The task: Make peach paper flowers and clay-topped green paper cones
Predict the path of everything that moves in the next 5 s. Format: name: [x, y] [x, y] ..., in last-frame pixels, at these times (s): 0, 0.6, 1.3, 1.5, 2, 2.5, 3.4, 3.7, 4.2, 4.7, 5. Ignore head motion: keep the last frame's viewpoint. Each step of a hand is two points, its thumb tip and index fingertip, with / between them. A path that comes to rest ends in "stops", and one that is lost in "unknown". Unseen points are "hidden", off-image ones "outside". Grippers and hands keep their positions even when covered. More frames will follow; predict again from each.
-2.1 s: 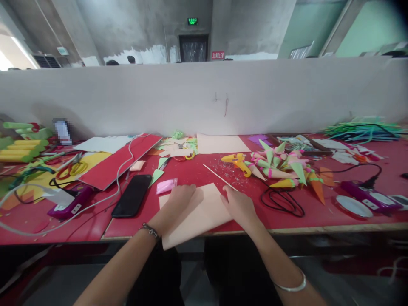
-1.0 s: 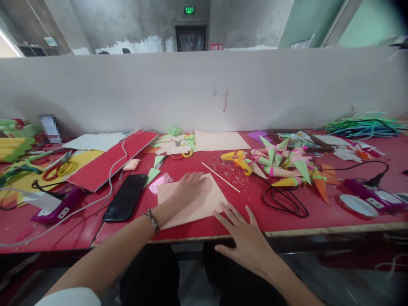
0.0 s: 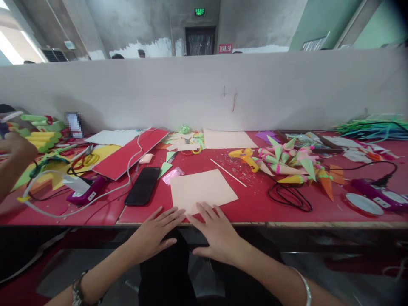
peach paper sheet: [201, 191] [201, 191] [218, 191] [212, 203] [205, 217] [201, 202] [217, 213] [208, 217] [186, 214] [214, 204] [202, 184]
left hand: [175, 240]/[187, 217] [168, 233]/[181, 220] [190, 213]/[189, 218] [194, 198]/[189, 207] [171, 182]/[166, 197] [169, 180]/[170, 180] [176, 173]/[174, 174] [203, 194]/[196, 200] [181, 191]/[172, 203] [167, 182]/[168, 190] [178, 194]/[185, 185]
right hand: [195, 254]/[190, 214] [234, 217]/[235, 201] [199, 212]/[194, 212] [199, 199]/[198, 204] [235, 184]/[234, 190] [247, 173]/[242, 171] [219, 188]/[224, 196] [212, 193]/[214, 198] [250, 179]/[250, 188] [236, 182]/[234, 188] [236, 171]/[234, 177]

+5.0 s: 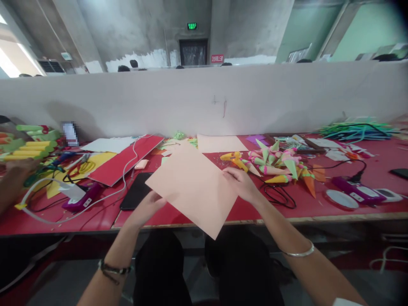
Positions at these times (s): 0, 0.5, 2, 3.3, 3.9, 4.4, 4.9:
peach paper sheet: [193, 186] [198, 198] [200, 187] [200, 185] [199, 181] [199, 183] [259, 171]
left hand: [170, 196]/[177, 187] [197, 196]/[201, 197] [177, 145]/[181, 152] [165, 169]/[163, 161] [160, 176]/[163, 182] [157, 172]/[158, 181] [137, 167]/[141, 175]
right hand: [224, 173]/[223, 179] [190, 215]/[198, 197] [230, 167]/[220, 167] [243, 164]/[237, 165] [236, 175]/[231, 180] [240, 174]/[235, 176] [273, 172]/[266, 172]

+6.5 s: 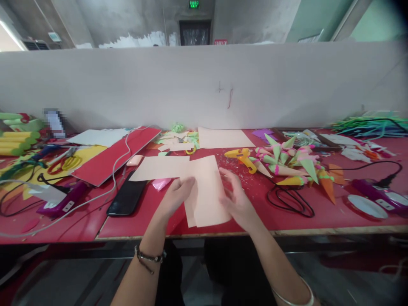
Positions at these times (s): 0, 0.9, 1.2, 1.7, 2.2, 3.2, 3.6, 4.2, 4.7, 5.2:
peach paper sheet: [205, 191] [212, 201] [213, 207] [215, 206] [215, 205] [214, 213] [216, 230] [208, 222] [202, 226] [209, 222]
left hand: [195, 180]/[196, 187] [207, 187]/[210, 194] [207, 191]/[208, 201] [207, 189]/[210, 199] [208, 189]/[213, 196] [202, 194]/[205, 191] [206, 201]/[195, 208] [190, 199]/[177, 211] [181, 200]/[167, 213] [197, 201]/[195, 204]
right hand: [215, 200]/[219, 171] [213, 195]/[213, 185] [221, 189]/[215, 186] [223, 188]/[217, 188] [223, 187]/[217, 187] [222, 186]/[226, 196] [202, 202]/[212, 211] [220, 186]/[211, 185] [231, 194]/[231, 198] [206, 201]/[209, 205]

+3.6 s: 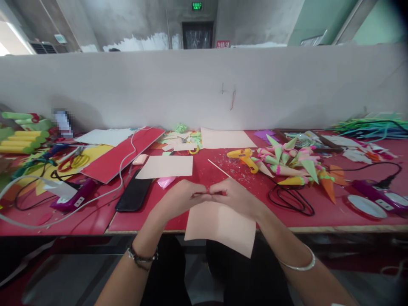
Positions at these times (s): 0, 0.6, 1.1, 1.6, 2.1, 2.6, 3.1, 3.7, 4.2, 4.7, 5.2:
peach paper sheet: [221, 224] [212, 217] [207, 221] [214, 217] [228, 211] [218, 221] [209, 220] [219, 203] [211, 186] [208, 209] [207, 190]
left hand: [210, 198]/[200, 204] [195, 195]/[183, 206] [187, 196]/[174, 208] [202, 198]/[200, 201] [171, 184]/[174, 187] [209, 197]/[197, 209] [197, 196]/[181, 202] [174, 180]/[179, 185] [198, 189]/[197, 203] [208, 191]/[206, 199] [192, 188]/[194, 190]
right hand: [207, 198]/[217, 207] [224, 184]/[216, 182] [235, 191]/[235, 196] [210, 198]/[213, 202] [231, 189]/[234, 197] [213, 195]/[213, 201] [226, 190]/[223, 191] [225, 188]/[227, 195] [225, 178]/[226, 174] [201, 206]/[206, 197] [223, 177]/[218, 178]

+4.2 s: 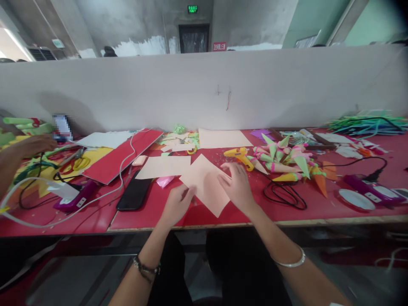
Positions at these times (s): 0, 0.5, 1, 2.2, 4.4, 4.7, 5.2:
peach paper sheet: [207, 184] [204, 204] [204, 187] [206, 187] [222, 192] [220, 191] [220, 194]
left hand: [195, 187]/[194, 200] [203, 187]/[202, 195] [188, 185]/[191, 187] [189, 160]/[180, 174] [162, 170]/[150, 159] [208, 204]/[210, 182] [211, 214]/[211, 187]
right hand: [220, 176]/[221, 172] [197, 202]/[202, 193] [218, 175]/[214, 176] [221, 175]/[219, 184] [227, 185]/[226, 175] [233, 188]/[229, 173] [235, 199]/[232, 202]

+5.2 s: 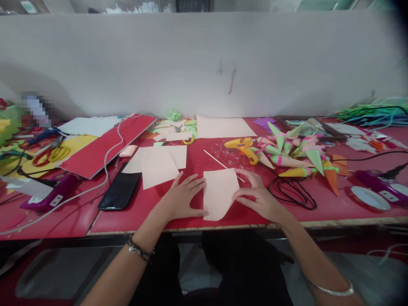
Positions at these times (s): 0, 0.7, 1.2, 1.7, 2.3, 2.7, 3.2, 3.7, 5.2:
peach paper sheet: [219, 192] [212, 191] [212, 191] [212, 191] [212, 190] [215, 189] [215, 188] [215, 188] [213, 217]
left hand: [208, 215]/[209, 183] [212, 211]/[209, 179] [211, 212]/[208, 181] [209, 212]/[211, 189] [205, 218]/[210, 189] [204, 221]/[209, 188] [204, 220]/[209, 189] [202, 219]/[210, 190] [197, 219]/[202, 214]
right hand: [236, 198]/[232, 200] [212, 184]/[216, 189] [211, 184]/[217, 188] [213, 184]/[217, 188] [214, 183]/[215, 183] [218, 219]/[204, 216] [239, 196]/[230, 192] [239, 190]/[227, 180] [226, 219]/[214, 215]

